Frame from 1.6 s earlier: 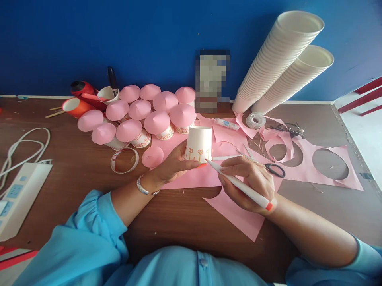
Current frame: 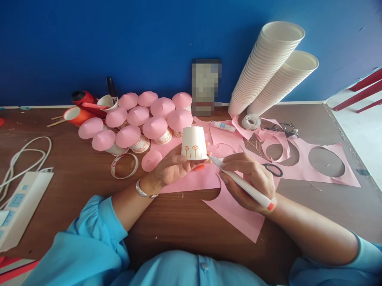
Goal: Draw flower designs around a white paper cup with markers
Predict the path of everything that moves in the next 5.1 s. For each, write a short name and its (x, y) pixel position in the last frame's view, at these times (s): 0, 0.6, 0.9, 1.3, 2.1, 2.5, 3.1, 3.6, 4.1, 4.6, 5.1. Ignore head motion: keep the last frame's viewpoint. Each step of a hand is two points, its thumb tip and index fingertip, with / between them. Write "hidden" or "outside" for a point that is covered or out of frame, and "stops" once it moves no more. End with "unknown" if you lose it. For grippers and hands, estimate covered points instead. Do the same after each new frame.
white marker with red end: (242, 183) (238, 185) (237, 184) (242, 167) (242, 185) (241, 183) (234, 173) (229, 161) (228, 153) (227, 148) (234, 145)
left hand: (188, 157)/(200, 144) (196, 164)/(202, 142) (197, 166)/(203, 142) (200, 167)/(205, 151) (203, 167)/(207, 153) (204, 168)/(210, 149) (205, 166)/(210, 151) (202, 161)/(195, 135) (203, 159)/(191, 134) (204, 160)/(188, 130) (194, 174)/(200, 166)
right hand: (223, 173)/(219, 170) (222, 174)/(218, 175) (219, 176)/(218, 176) (224, 164)/(223, 163) (218, 174)/(219, 176) (218, 172)/(218, 174) (218, 171)/(216, 157) (217, 162)/(215, 149) (214, 161)/(216, 139) (208, 161)/(220, 131) (229, 154)/(224, 134)

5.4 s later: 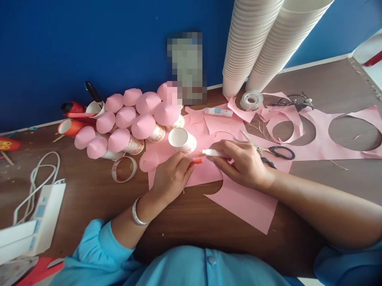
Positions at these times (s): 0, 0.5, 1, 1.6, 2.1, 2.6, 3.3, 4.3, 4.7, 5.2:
white paper cup with flower drawings: (182, 141) (182, 141) (182, 141) (182, 141) (182, 141) (182, 141) (182, 141) (180, 139) (198, 143) (195, 143)
white marker with red end: (218, 153) (209, 153) (209, 157) (208, 157) (209, 163) (219, 137) (220, 140) stops
red marker cap: (196, 161) (188, 158) (187, 159) (187, 160) (190, 165) (202, 138) (202, 139) (202, 139) hidden hidden
white marker with orange end: (214, 151) (214, 151) (214, 151) (214, 151) (214, 151) (214, 151) (212, 165) (229, 133) (225, 147) (255, 150)
orange marker cap: (202, 154) (202, 154) (202, 154) (202, 154) (202, 154) (202, 154) (195, 169) (190, 171) (190, 171) hidden
left hand: (196, 165)/(197, 161) (188, 163)/(185, 160) (187, 163)/(184, 158) (187, 164)/(185, 160) (191, 168)/(190, 165) (189, 165)/(188, 166) (198, 170)/(192, 172) (178, 140)/(183, 126) (198, 145)/(209, 136) (206, 166)/(203, 136)
right hand: (210, 155)/(209, 152) (210, 153)/(204, 147) (217, 149)/(203, 152) (217, 149)/(203, 150) (205, 164)/(203, 163) (214, 149)/(213, 147) (213, 159)/(215, 163) (216, 142)/(224, 133) (206, 163)/(216, 148) (245, 149)/(224, 131)

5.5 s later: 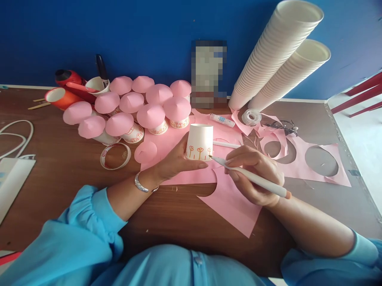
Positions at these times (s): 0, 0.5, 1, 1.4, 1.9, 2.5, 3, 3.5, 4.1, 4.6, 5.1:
white marker with orange end: (251, 176) (243, 183) (243, 182) stops
left hand: (210, 166)/(209, 138) (211, 166)/(212, 141) (211, 167)/(213, 142) (212, 167)/(212, 144) (213, 167)/(211, 145) (213, 168)/(212, 144) stops
right hand: (229, 170)/(225, 168) (221, 169)/(221, 172) stops

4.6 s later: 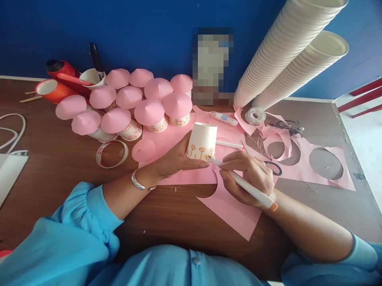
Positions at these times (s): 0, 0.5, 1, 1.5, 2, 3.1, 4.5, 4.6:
left hand: (212, 166)/(214, 143) (214, 167)/(213, 142) (214, 159)/(216, 135) (212, 163)/(221, 137) (210, 162)/(214, 138) (213, 164)/(214, 140) stops

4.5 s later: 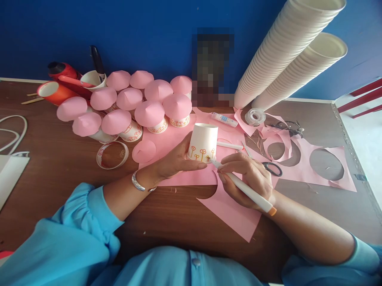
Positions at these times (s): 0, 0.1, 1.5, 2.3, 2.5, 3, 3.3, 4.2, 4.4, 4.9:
right hand: (223, 169)/(219, 173) (224, 169)/(220, 173) (227, 171)/(223, 170) (226, 171)/(222, 169) (225, 172)/(221, 169) (224, 177)/(221, 176) (224, 174)/(222, 175) stops

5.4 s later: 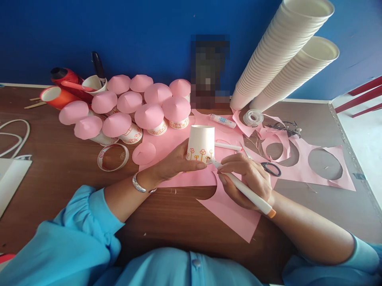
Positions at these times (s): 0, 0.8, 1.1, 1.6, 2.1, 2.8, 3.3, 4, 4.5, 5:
white paper cup with flower drawings: (201, 145) (201, 144) (201, 144) (206, 152) (201, 142) stops
white marker with orange end: (242, 188) (243, 188) (246, 187) (235, 156) (247, 163) (243, 189) (239, 187) stops
left hand: (210, 167)/(216, 146) (210, 166)/(217, 143) (211, 165)/(215, 143) (206, 173)/(219, 153) (210, 164)/(211, 144) stops
right hand: (222, 172)/(219, 173) (222, 172)/(219, 175) (225, 178)/(220, 173) (208, 169)/(219, 143) (221, 170)/(231, 142) (226, 178)/(219, 173) (222, 175)/(217, 172) stops

